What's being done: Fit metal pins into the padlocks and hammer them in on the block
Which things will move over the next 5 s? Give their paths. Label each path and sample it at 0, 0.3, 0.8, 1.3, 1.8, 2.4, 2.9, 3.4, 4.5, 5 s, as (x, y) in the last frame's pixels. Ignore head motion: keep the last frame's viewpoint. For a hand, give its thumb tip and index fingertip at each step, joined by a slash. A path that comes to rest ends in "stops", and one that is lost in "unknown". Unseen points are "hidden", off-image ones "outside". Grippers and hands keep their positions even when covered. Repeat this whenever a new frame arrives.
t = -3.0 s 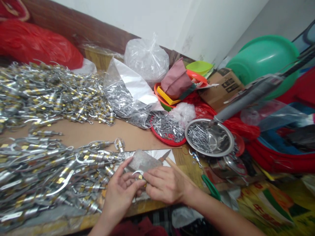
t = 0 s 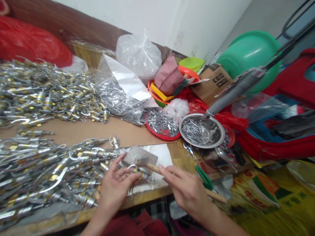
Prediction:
wooden-handled hammer: (158, 170) (160, 174) (180, 169) stops
silver padlock with yellow band: (139, 172) (139, 172) (141, 174) (141, 173) (141, 171) (142, 173) (143, 175) (143, 179) (141, 173) (138, 173)
left hand: (140, 172)/(125, 153) (141, 172)/(124, 153) (139, 173)/(138, 172) (138, 174)/(139, 166) (138, 174)/(142, 169) (139, 175)/(143, 175) (140, 178)/(141, 182) (142, 181)/(142, 170) (145, 173)/(119, 151) (143, 175)/(120, 153)
right hand: (171, 179)/(159, 165) (170, 184)/(158, 171) (168, 136)/(165, 135) (160, 132)/(158, 130) (142, 171)/(140, 172) (145, 178)/(142, 173) (153, 184)/(144, 183) (147, 184)/(145, 179) (158, 141)/(154, 139) (148, 168)/(143, 167)

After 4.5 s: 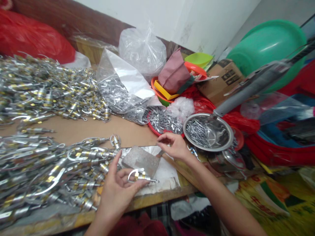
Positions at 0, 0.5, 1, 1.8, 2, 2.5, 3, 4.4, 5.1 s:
wooden-handled hammer: (180, 169) (180, 169) (180, 169) (180, 169) (180, 169) (180, 169) (180, 169) (175, 165) (178, 170)
left hand: (146, 177)/(119, 152) (143, 179)/(120, 154) (143, 179)/(121, 152) (139, 177)/(120, 155) (138, 176)/(117, 155) (138, 176)/(120, 156) (139, 176)/(120, 155) (137, 174)/(134, 169) (136, 175)/(138, 166)
right hand: (160, 142)/(157, 140) (149, 171)/(143, 170) (150, 181)/(142, 178) (157, 166)/(152, 168) (150, 169)/(147, 173) (138, 168)/(136, 171) (148, 160)/(144, 162) (172, 160)/(168, 156) (156, 140)/(153, 140)

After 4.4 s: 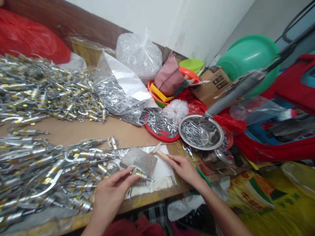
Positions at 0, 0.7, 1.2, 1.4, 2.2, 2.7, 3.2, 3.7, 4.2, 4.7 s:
silver padlock with yellow band: (139, 174) (140, 171) (139, 172) (139, 174) (139, 181) (140, 177) (139, 173) stops
left hand: (136, 174)/(133, 169) (136, 174)/(137, 165) (137, 175)/(141, 172) (137, 177)/(139, 175) (138, 179)/(139, 176) (142, 177)/(131, 163) (140, 176)/(125, 167) stops
right hand: (169, 159)/(165, 155) (154, 141)/(151, 140) (144, 173)/(139, 169) (151, 180)/(143, 176) (146, 186)/(139, 183) (160, 131)/(156, 127) (161, 131)/(158, 129) (144, 170)/(138, 175) (133, 171)/(130, 169) (171, 164)/(168, 159)

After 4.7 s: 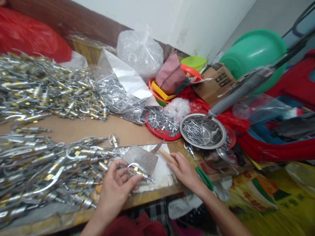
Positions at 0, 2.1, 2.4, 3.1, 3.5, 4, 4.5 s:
wooden-handled hammer: (172, 161) (174, 167) stops
silver padlock with yellow band: hidden (105, 110) (105, 112) (106, 117) (142, 159) (140, 164) (140, 168)
left hand: (141, 173)/(126, 165) (108, 120)/(106, 119) (108, 113)/(109, 113) (106, 121)/(104, 120) (138, 158)/(145, 153) (136, 164)/(140, 156) (133, 164)/(135, 162)
right hand: (171, 163)/(169, 158) (172, 134)/(169, 126) (155, 123)/(153, 119) (163, 119)/(161, 116) (163, 124)/(164, 118) (144, 157)/(138, 150) (141, 173)/(142, 161)

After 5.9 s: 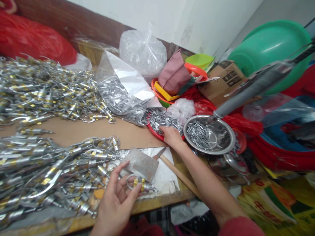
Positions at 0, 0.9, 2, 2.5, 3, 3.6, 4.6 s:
wooden-handled hammer: (179, 174) (179, 174) (179, 174) (178, 173) (164, 191) (179, 173) (175, 167)
silver padlock with yellow band: (142, 185) (139, 179) (139, 180) (141, 181) (138, 179) (141, 181) (144, 180)
left hand: (140, 181)/(127, 162) (138, 180)/(122, 169) (139, 181)/(122, 170) (139, 180)/(122, 169) (139, 180)/(121, 170) (139, 180)/(122, 168) (139, 181)/(141, 179)
right hand: (165, 134)/(158, 131) (151, 173)/(141, 176) (149, 167)/(142, 160) (179, 176)/(175, 167) (181, 194)/(164, 181) (183, 182)/(177, 166) (164, 134)/(159, 133)

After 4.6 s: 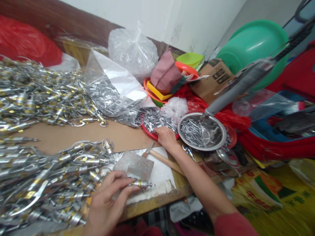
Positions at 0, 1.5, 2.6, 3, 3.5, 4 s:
silver padlock with yellow band: (139, 183) (136, 181) (137, 186) (137, 184) (133, 183) (133, 184)
left hand: (134, 185)/(137, 183) (133, 185)/(135, 188) (136, 184)/(126, 164) (136, 182)/(120, 161) stops
right hand: (159, 134)/(154, 134) (148, 191)/(139, 189) (159, 132)/(158, 126) (158, 137)/(155, 133) (142, 178)/(132, 181) (132, 180)/(129, 179)

